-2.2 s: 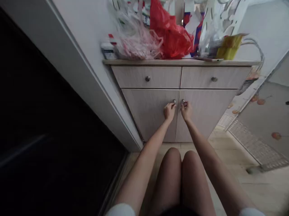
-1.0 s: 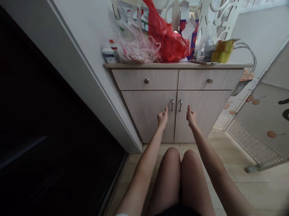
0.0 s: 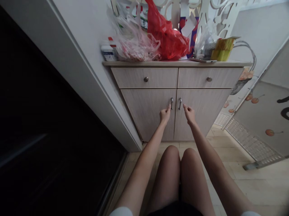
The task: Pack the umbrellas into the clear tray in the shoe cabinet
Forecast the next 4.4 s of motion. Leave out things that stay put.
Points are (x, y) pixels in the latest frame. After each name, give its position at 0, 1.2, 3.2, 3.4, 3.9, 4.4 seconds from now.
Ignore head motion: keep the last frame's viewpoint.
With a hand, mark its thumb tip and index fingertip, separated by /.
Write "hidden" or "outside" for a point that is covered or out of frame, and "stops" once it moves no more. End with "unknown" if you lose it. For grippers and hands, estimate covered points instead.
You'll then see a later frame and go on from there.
left cabinet door: (151, 116) (144, 122) (101, 133) stops
right cabinet door: (198, 116) (208, 119) (246, 133) stops
left hand: (171, 105)/(169, 112) (150, 130)/(155, 131) (142, 122)/(142, 117) (172, 107)/(172, 106) (171, 104)/(172, 106) (174, 106)/(174, 108)
right hand: (185, 104)/(186, 110) (205, 123)/(199, 129) unknown

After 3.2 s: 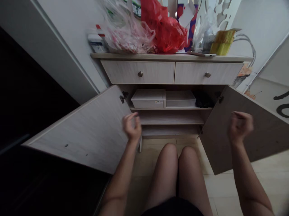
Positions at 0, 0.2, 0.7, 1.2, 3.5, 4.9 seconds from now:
clear plastic tray: (180, 99) (180, 99) (180, 99) (184, 99) (180, 138) (180, 139)
blue patterned folded umbrella: hidden hidden hidden hidden (198, 98) (178, 131)
left hand: (137, 120)/(136, 116) (169, 105)/(169, 103) (168, 101)/(169, 103) (170, 103)/(171, 105) (158, 136)/(161, 135) (159, 137)/(161, 135)

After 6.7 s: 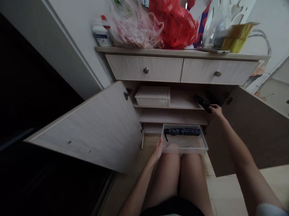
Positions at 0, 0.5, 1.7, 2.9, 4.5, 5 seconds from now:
black folded umbrella: (203, 103) (186, 128) (183, 138) stops
dark navy folded umbrella: (213, 98) (213, 98) (213, 98) (207, 101) (184, 146) (184, 146)
right hand: (208, 107)/(209, 106) (204, 130)/(203, 127) (200, 140)/(194, 136) (214, 105)/(215, 105) (201, 132)/(199, 130) (200, 137)/(197, 139)

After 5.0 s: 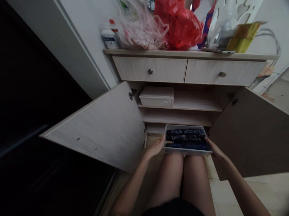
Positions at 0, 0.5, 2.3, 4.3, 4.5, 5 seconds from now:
clear plastic tray: (187, 140) (188, 140) (205, 126) hidden hidden hidden
white storage box: (157, 97) (157, 97) (158, 114) (181, 103) (181, 100) (182, 99)
right hand: (204, 138)/(200, 140) (204, 139)/(201, 140) (225, 128)/(222, 128) (203, 95)/(196, 99) (204, 95)/(203, 95) (192, 108)/(189, 102)

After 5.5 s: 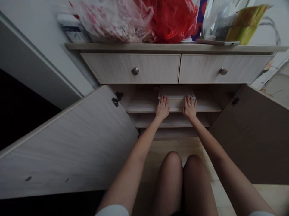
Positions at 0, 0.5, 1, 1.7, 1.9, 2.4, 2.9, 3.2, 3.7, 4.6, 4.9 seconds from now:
left cabinet door: (75, 147) (75, 147) (75, 147) (75, 147) (75, 147) (77, 146) (117, 140) (134, 130) (146, 120) (146, 117) (146, 117)
right cabinet door: (257, 137) (257, 137) (257, 137) (257, 137) (257, 137) (248, 136) (237, 135) (222, 128) (212, 122) (207, 118) (206, 117)
left hand: (170, 107)/(167, 98) (169, 102)/(167, 92) (169, 100)/(167, 91) (124, 156)/(128, 161) (95, 183)/(98, 185) (42, 193)/(59, 181) (110, 174)/(106, 171) (145, 153)/(143, 149) (169, 124)/(168, 123) (173, 112)/(172, 112) (173, 110)/(172, 110)
right hand: (183, 107)/(185, 97) (182, 100)/(183, 93) unknown

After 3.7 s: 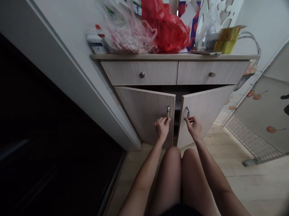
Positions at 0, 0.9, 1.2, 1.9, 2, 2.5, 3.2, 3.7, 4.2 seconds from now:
left cabinet door: (149, 116) (149, 114) (149, 114) (149, 114) (149, 114) (149, 114) (149, 114) (149, 117) (139, 124)
right cabinet door: (204, 115) (201, 113) (200, 112) (200, 113) (200, 113) (200, 113) (200, 113) (202, 116) (214, 120)
left hand: (169, 119)/(168, 119) (172, 109)/(171, 110) (172, 108)/(171, 108) (172, 109)/(170, 107) (171, 111)/(170, 108) (165, 118)/(163, 108) (172, 104)/(172, 103) (170, 115)/(170, 115) (144, 141)/(143, 139)
right hand: (186, 117)/(188, 120) (179, 106)/(180, 109) (179, 105)/(180, 108) (178, 106)/(181, 104) (180, 107)/(183, 103) (190, 119)/(190, 106) (178, 102)/(180, 101) (184, 113)/(185, 114) (213, 135)/(211, 134)

